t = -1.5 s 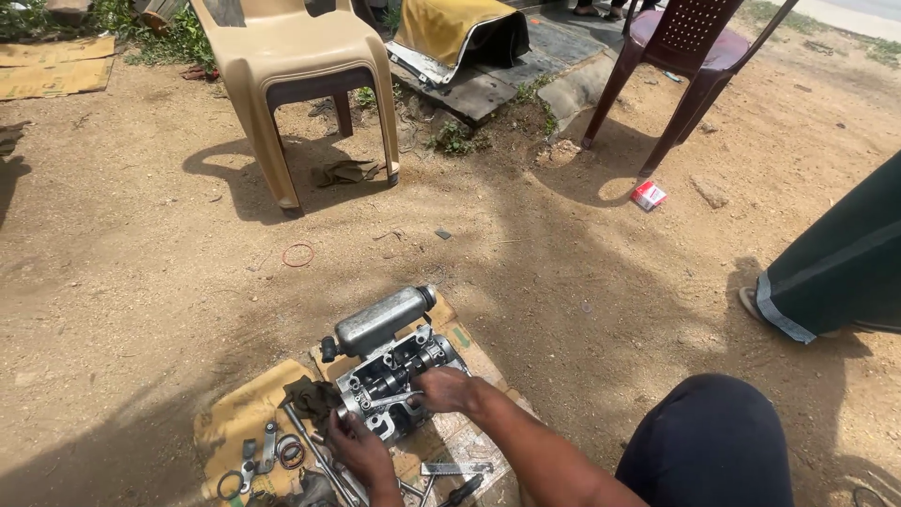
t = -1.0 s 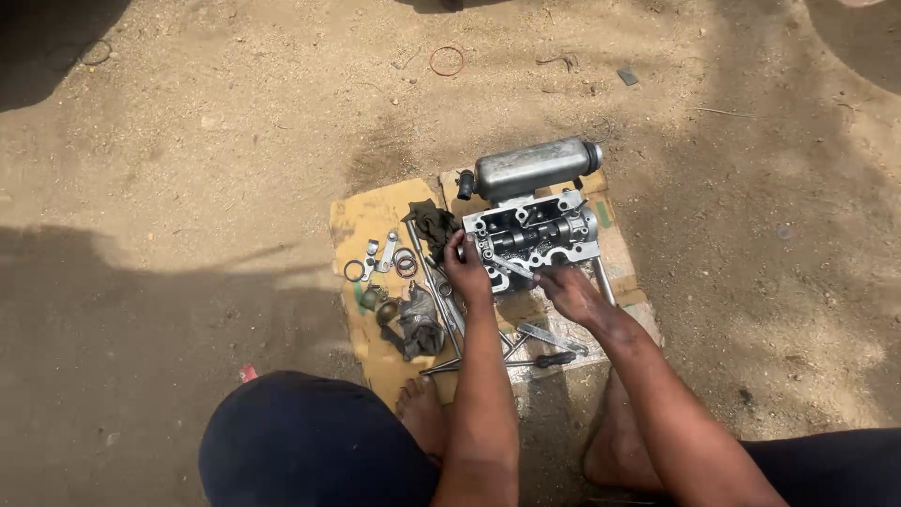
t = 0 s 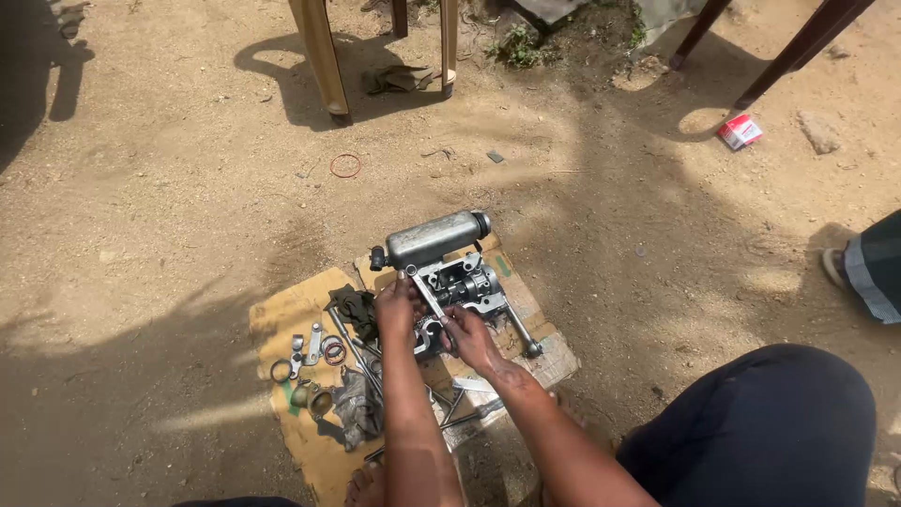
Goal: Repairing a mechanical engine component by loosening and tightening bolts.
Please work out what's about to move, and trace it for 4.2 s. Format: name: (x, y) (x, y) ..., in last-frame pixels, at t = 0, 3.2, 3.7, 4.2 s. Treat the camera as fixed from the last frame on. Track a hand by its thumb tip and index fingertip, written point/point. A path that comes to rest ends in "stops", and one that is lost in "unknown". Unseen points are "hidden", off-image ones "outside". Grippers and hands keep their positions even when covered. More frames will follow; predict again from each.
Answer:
right hand: (442, 318)/(435, 318) (600, 315)/(597, 296) (612, 315)/(603, 299) (604, 333)/(586, 319)

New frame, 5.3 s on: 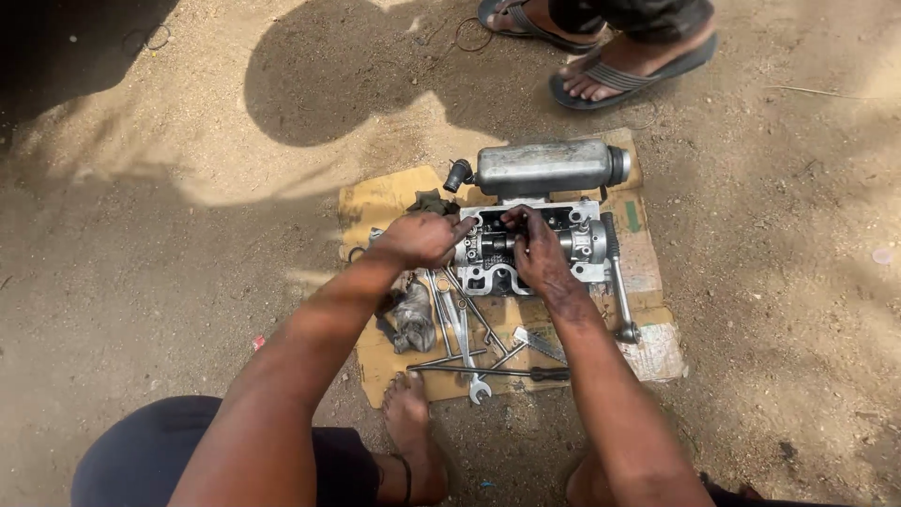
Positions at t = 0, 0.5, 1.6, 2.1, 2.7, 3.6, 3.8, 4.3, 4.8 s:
silver combination wrench: hidden (391, 220) (440, 249) (434, 257) (422, 272) (454, 243) (455, 241) (452, 238) (417, 247)
left hand: (452, 239)/(468, 219) (466, 237)/(476, 224) (437, 280)/(430, 249) (417, 245)/(427, 227) (448, 233)/(455, 224) (461, 223)/(448, 210) (475, 222)/(455, 204) (480, 227)/(456, 207) (414, 235)/(427, 213)
right hand: (519, 231)/(515, 203) (518, 244)/(515, 213) (507, 245)/(510, 219) (509, 246)/(515, 220) (511, 246)/(511, 224) (413, 290)/(382, 285) (404, 285)/(385, 289) (386, 274)/(360, 254) (404, 261)/(398, 208)

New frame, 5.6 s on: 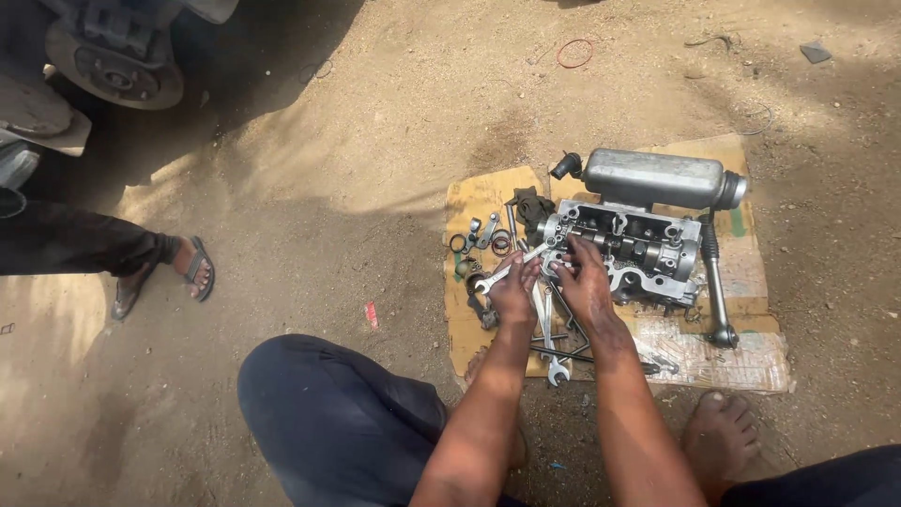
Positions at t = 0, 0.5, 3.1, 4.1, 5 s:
silver combination wrench: (512, 266) (519, 265) (567, 237) (483, 290) (476, 259)
grey cloth rag: (487, 310) (487, 310) (487, 310) (487, 310) (520, 285)
left hand: (515, 259)/(516, 255) (525, 259)/(525, 252) (569, 237)/(582, 250) (495, 297)/(484, 296) (490, 266)/(494, 276)

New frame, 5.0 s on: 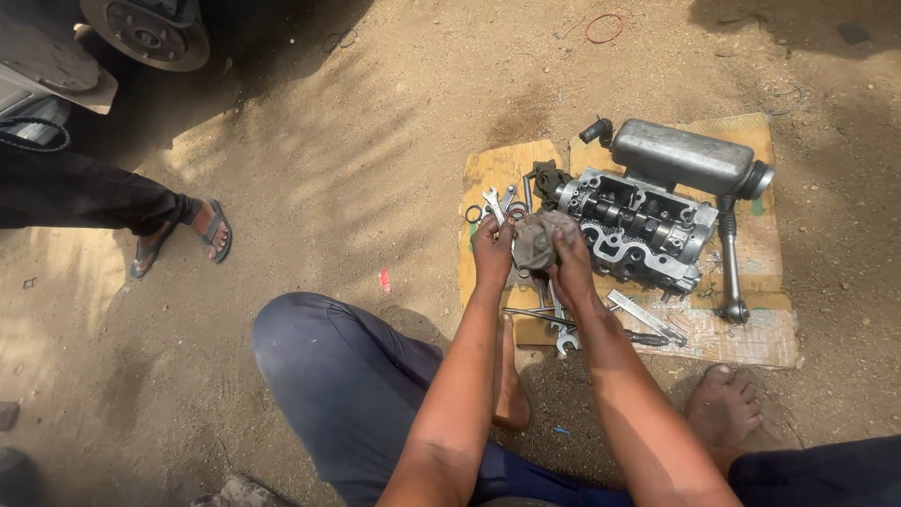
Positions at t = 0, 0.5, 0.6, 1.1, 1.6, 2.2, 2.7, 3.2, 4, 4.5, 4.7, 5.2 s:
silver combination wrench: (497, 211) (515, 207) (543, 196) (585, 182) (491, 210) (565, 231) (559, 228) (760, 223) (797, 255) (667, 308) (654, 308) (621, 308)
grey cloth rag: (539, 238) (551, 233) (571, 220) (595, 217) (532, 232) (572, 263) (559, 262) (531, 294) (503, 281) (490, 290) stops
flat steel feeler gauge: (645, 315) (645, 315) (645, 315) (645, 315) (645, 315) (645, 315) (645, 315) (645, 315) (645, 315) (645, 315) (645, 315) (577, 296)
left hand: (511, 218)/(514, 229) (507, 205)/(561, 201) (535, 214)/(560, 200) (570, 255)/(560, 215) (537, 243)/(533, 217) (552, 254)/(557, 242) (541, 254)/(548, 240) (526, 298)/(524, 280) (514, 296)/(501, 274) (579, 324)/(580, 319) (572, 328)/(586, 322) (569, 338)/(578, 334)
right hand: (557, 236)/(555, 215) (535, 236)/(546, 210) (549, 227)/(563, 203) (603, 200)/(593, 191) (533, 228)/(525, 217) (586, 203)/(582, 187) (582, 211)/(571, 209) (886, 180)/(858, 194) outside/(878, 216) (656, 314)/(666, 311) (631, 325)/(634, 314) (627, 321)/(630, 313)

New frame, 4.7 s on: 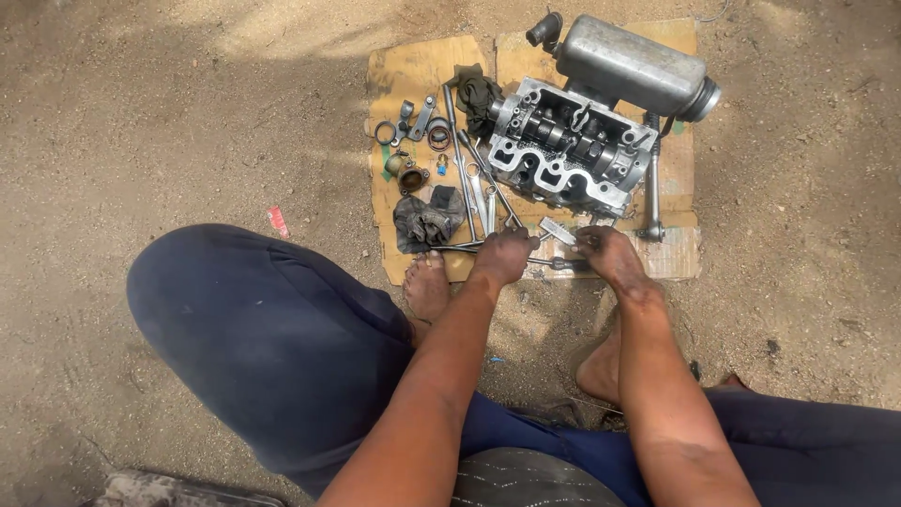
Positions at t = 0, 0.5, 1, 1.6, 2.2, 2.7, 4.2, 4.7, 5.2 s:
metal cylinder head with intake manifold: (591, 121) (591, 121) (591, 121) (591, 121) (591, 121) (591, 121) (591, 121) (591, 121) (617, 135)
silver combination wrench: (607, 232) (575, 233) (544, 235) (516, 228) (517, 216) (449, 187) (420, 203) stops
flat steel feeler gauge: (563, 234) (563, 237) (556, 215) (511, 206) (492, 234) (444, 189) (428, 189) stops
left hand: (517, 253)/(530, 246) (514, 264)/(522, 259) (499, 214)/(496, 209) (504, 187)/(501, 197) (500, 193)/(504, 199) (449, 202)/(444, 186) (473, 114)/(467, 99) outside/(543, 19) outside/(588, 38)
right hand: (576, 248)/(578, 237) (572, 244)/(575, 236) (550, 222)/(557, 207) (509, 220)/(513, 203) (530, 160)/(518, 158) (523, 176)/(513, 166) (874, 119)/(841, 101) (757, 107)/(738, 98) (780, 115)/(738, 96)

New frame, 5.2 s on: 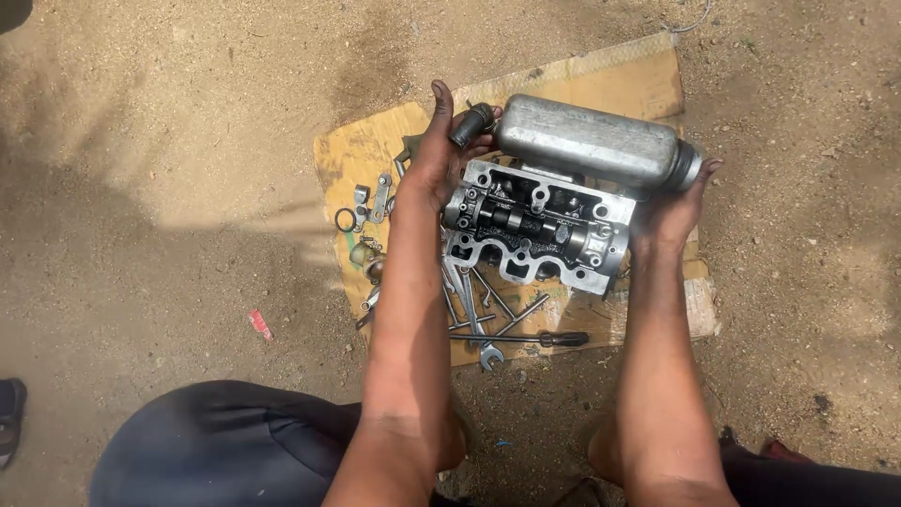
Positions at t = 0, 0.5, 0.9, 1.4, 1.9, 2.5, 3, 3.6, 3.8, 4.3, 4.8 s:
metal cylinder head with intake manifold: (558, 194) (591, 154) (589, 147) (579, 156) (559, 162) (536, 176) (515, 201) (484, 191) (470, 189) (478, 187) (478, 187)
grey cloth rag: (395, 322) (395, 322) (395, 322) (395, 322) (395, 322) (395, 322) (395, 322) (395, 322) (395, 322) (395, 322) (359, 302)
black-handled screwdriver: (518, 338) (518, 338) (518, 338) (518, 338) (518, 338) (518, 338) (518, 338) (518, 338) (518, 338) (518, 338) (471, 299)
left hand: (435, 88)/(498, 112) (458, 78)/(492, 70) (458, 96)/(493, 55) (454, 117)/(482, 137) (431, 166)/(451, 174) (407, 114)/(424, 116) (394, 175)/(419, 166) (385, 168)/(400, 153) (370, 158)/(375, 143) (336, 215)/(340, 212) (405, 275)/(377, 262)
right hand: (723, 166)/(678, 137) (774, 135)/(713, 104) (779, 152)/(711, 118) (749, 163)/(699, 130) (665, 205)/(652, 180) (608, 221)/(627, 199) (557, 283)/(580, 245) (539, 264)/(543, 232) (542, 246)/(546, 215) (588, 230)/(575, 226) (519, 301)/(517, 290)

